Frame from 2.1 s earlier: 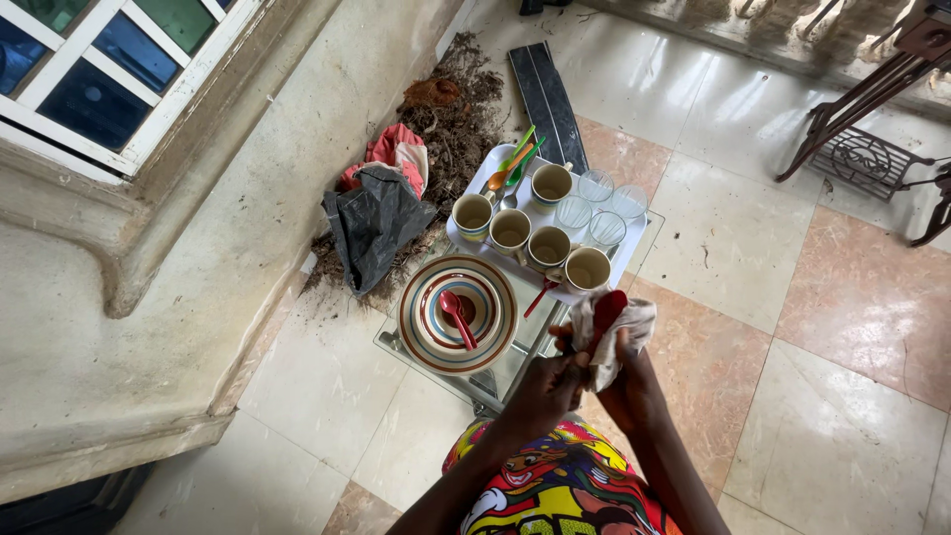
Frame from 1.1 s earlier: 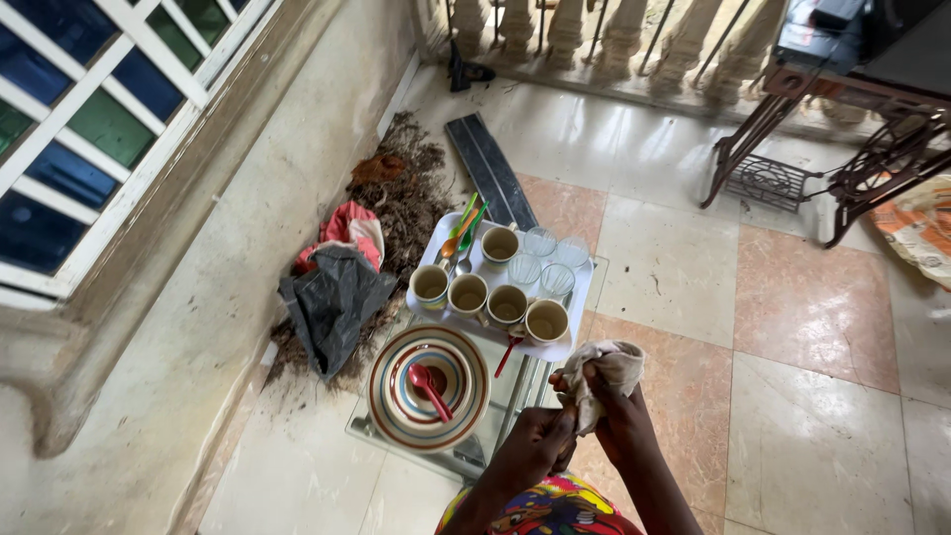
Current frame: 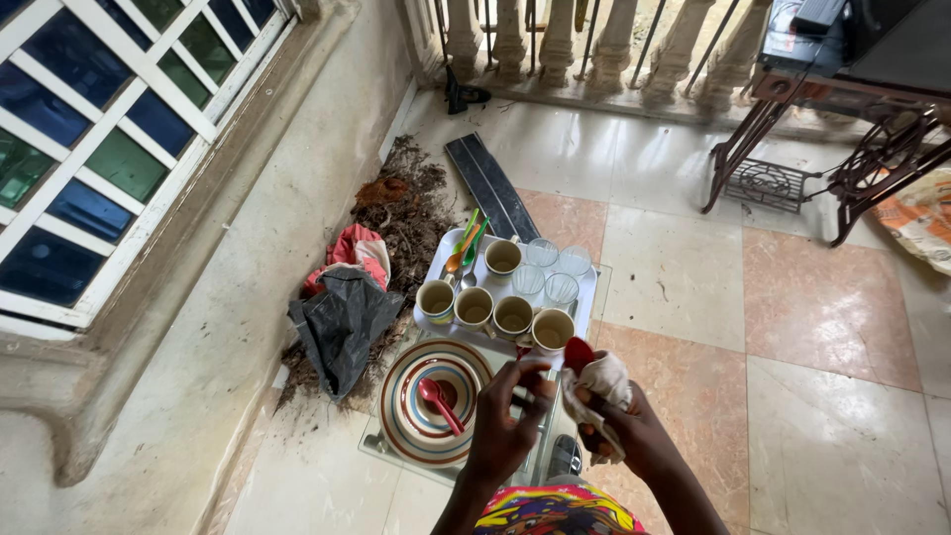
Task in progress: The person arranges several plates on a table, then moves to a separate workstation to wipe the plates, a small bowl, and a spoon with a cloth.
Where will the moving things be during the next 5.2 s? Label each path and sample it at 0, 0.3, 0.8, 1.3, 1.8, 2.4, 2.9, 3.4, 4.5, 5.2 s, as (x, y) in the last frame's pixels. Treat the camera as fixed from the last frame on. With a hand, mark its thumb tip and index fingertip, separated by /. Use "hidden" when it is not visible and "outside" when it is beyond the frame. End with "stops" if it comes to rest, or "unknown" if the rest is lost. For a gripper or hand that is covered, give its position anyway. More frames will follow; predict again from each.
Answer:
off-white cloth: (597, 394) (572, 409) (564, 405) (564, 408) (542, 375) (536, 388) (535, 374) (566, 345) (614, 389) (597, 417)
red plastic spoon: (581, 366) (547, 376) (531, 359) (414, 312) hidden hidden (523, 407) (447, 415) (441, 399) (441, 399)
left hand: (547, 389)/(546, 371) (528, 368)/(527, 358) (537, 369)/(551, 371) (417, 330)/(440, 339) (530, 428)/(526, 404) (531, 436)/(528, 419) (519, 424)/(517, 422) (454, 437)/(466, 440) (515, 371)/(507, 366) (528, 398)/(528, 407)
right hand: (596, 390)/(589, 385) (563, 413)/(564, 407) (547, 417)/(549, 417) (551, 422)/(545, 423) (527, 372)/(520, 355) (522, 406)/(519, 377) (520, 382)/(519, 356) (545, 341)/(548, 330) (597, 379)/(599, 374) (602, 401)/(600, 391)

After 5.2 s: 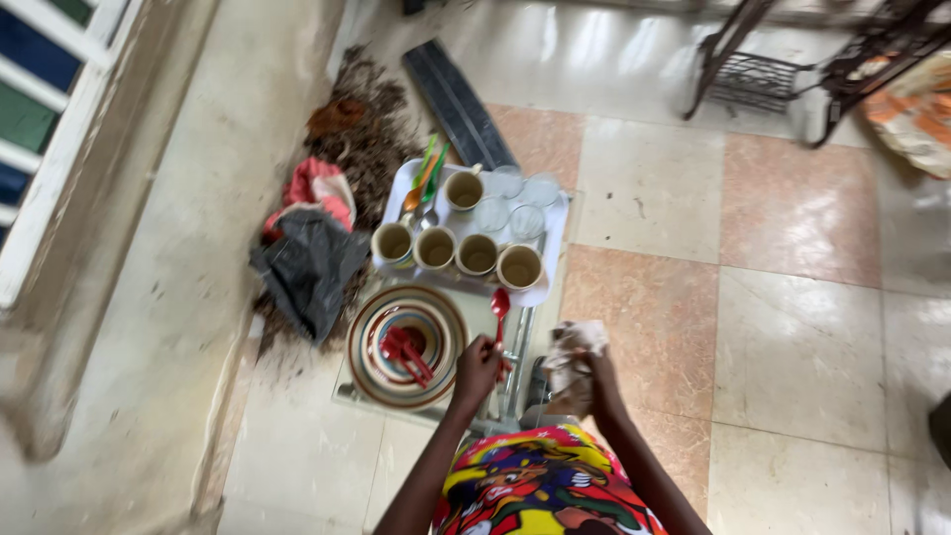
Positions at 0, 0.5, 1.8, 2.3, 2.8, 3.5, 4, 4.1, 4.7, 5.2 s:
off-white cloth: (572, 360) (531, 346) (531, 327) (538, 312) (548, 304) (570, 306) (557, 333) (537, 343) (519, 363) (544, 333)
red plastic spoon: (499, 318) (527, 316) (513, 306) (517, 364) (532, 371) (535, 331) (531, 283) (488, 318) (438, 319) (501, 312)
left hand: (501, 345)/(501, 354) (514, 368)/(520, 360) (509, 371)/(508, 377) (519, 385)/(513, 393) (533, 404)/(521, 415) (532, 393)/(520, 402) (459, 345)/(471, 336) (473, 344)/(482, 332) (459, 325)/(474, 317) (514, 368)/(514, 365)
right hand: (577, 345)/(577, 333) (525, 356)/(516, 344) (526, 317)/(513, 310) (531, 298)/(521, 295) (537, 294)/(529, 287) (572, 279)/(546, 281) (555, 323)/(552, 312) (526, 337)/(525, 326) (526, 366)/(526, 338) (552, 329)/(550, 302)

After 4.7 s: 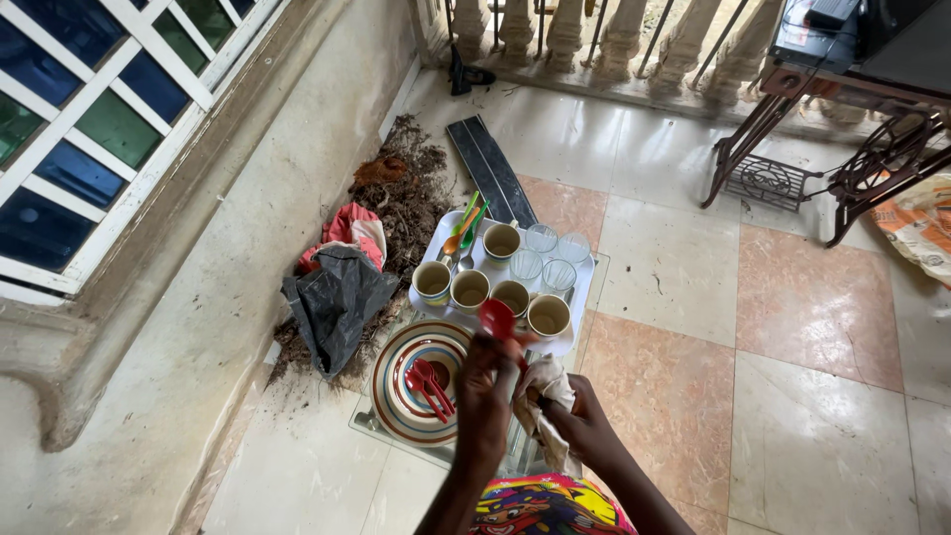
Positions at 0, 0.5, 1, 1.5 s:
off-white cloth: (544, 404) (571, 376) (557, 384) (553, 373)
red plastic spoon: (502, 330) (542, 342) hidden hidden
left hand: (513, 344)/(525, 339) (554, 392)/(553, 391) (539, 406)/(550, 406) (549, 412)/(555, 419)
right hand: (551, 407)/(552, 381) (580, 372)/(577, 347) (551, 373)/(535, 356) (553, 363)/(545, 343)

